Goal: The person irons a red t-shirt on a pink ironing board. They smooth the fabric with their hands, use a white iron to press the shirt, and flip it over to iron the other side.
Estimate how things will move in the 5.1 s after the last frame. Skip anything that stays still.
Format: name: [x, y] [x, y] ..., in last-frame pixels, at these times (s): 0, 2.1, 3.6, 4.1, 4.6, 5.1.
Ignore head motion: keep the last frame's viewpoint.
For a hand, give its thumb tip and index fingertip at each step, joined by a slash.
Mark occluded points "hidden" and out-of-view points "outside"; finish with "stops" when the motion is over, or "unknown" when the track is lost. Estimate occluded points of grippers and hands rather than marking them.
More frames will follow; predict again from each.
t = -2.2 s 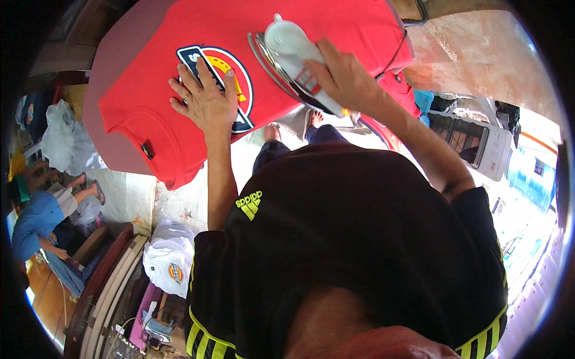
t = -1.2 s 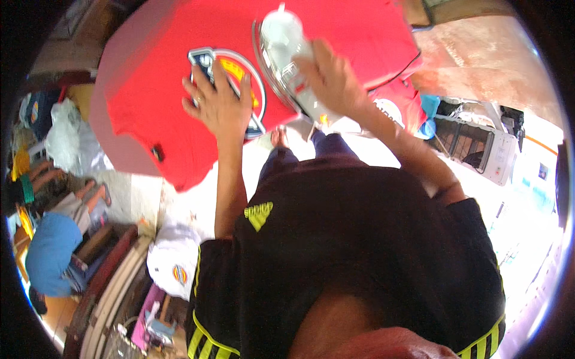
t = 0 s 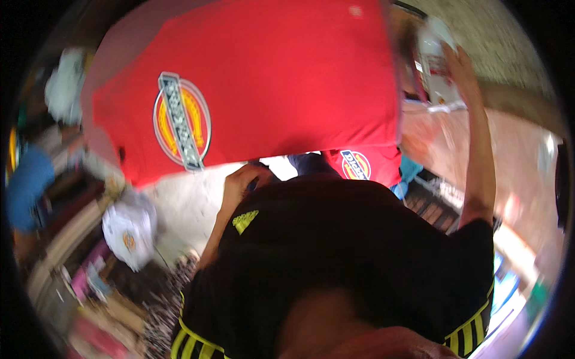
red sleeveless Dickies shirt: [256, 90] outside [262, 96] [256, 89] [260, 94] [249, 89]

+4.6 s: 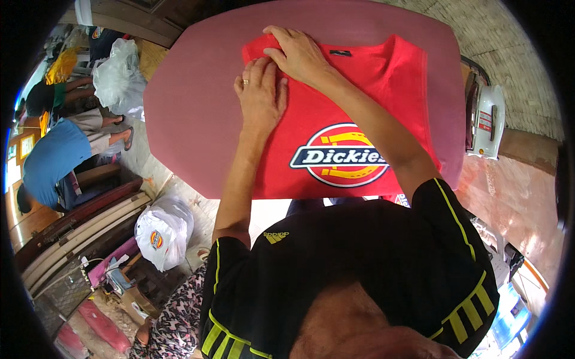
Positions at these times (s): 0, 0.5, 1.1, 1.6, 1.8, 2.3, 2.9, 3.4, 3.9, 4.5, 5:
red sleeveless Dickies shirt: [341, 130] [343, 127] [351, 130] [352, 140] [351, 140] [345, 125] stops
left hand: [284, 80]/[274, 61] [286, 70]/[274, 44] [411, 98]/[415, 68] [413, 96]/[415, 62] [400, 139]/[406, 110] [341, 142]/[305, 115] [303, 137]/[267, 118] [298, 137]/[266, 119] [304, 141]/[277, 119] [305, 144]/[280, 120] [309, 124]/[283, 96]
right hand: [272, 46]/[271, 30] [372, 36]/[373, 27] [425, 76]/[427, 58] [435, 160]/[437, 156] [429, 157]/[432, 150] [409, 153]/[409, 137] [410, 148]/[409, 132] [414, 148]/[415, 135] [446, 149]/[448, 140] stops

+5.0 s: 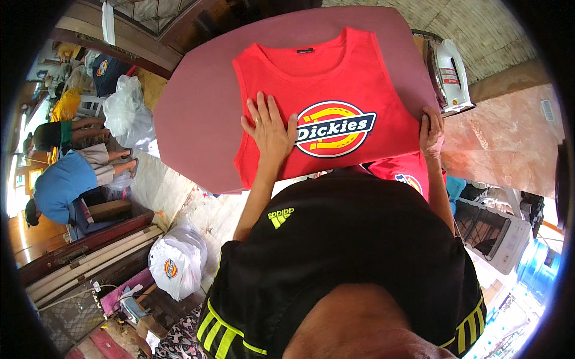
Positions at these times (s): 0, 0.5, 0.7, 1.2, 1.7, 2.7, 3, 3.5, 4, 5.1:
left hand: [294, 115]/[269, 96] [279, 64]/[251, 50] [278, 65]/[251, 50] [282, 80]/[257, 65] [241, 60]/[235, 56] [276, 76]/[253, 59] [270, 75]/[248, 58] [277, 76]/[249, 59] [286, 96]/[255, 86] [261, 145]/[230, 144]
right hand: [426, 116]/[425, 109] [424, 117]/[424, 110] [424, 117]/[423, 111] [414, 123]/[417, 119] [338, 83]/[335, 78] [357, 43]/[356, 34] [351, 44]/[352, 29] [362, 78]/[363, 56] [369, 74]/[367, 55] [368, 70]/[367, 56]

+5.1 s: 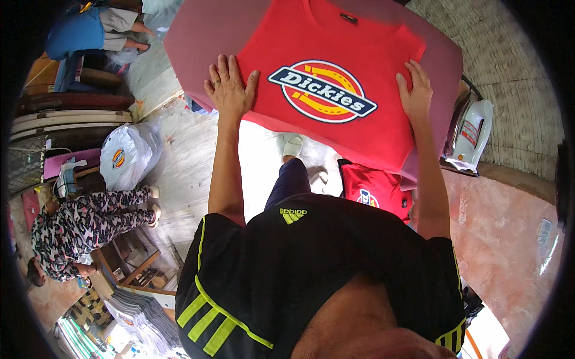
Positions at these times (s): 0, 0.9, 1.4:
left hand: [256, 72]/[231, 57] [319, 12]/outside [365, 33]/[369, 12]
right hand: [400, 75]/[408, 63] [401, 88]/[409, 73] [391, 74]/[403, 66]

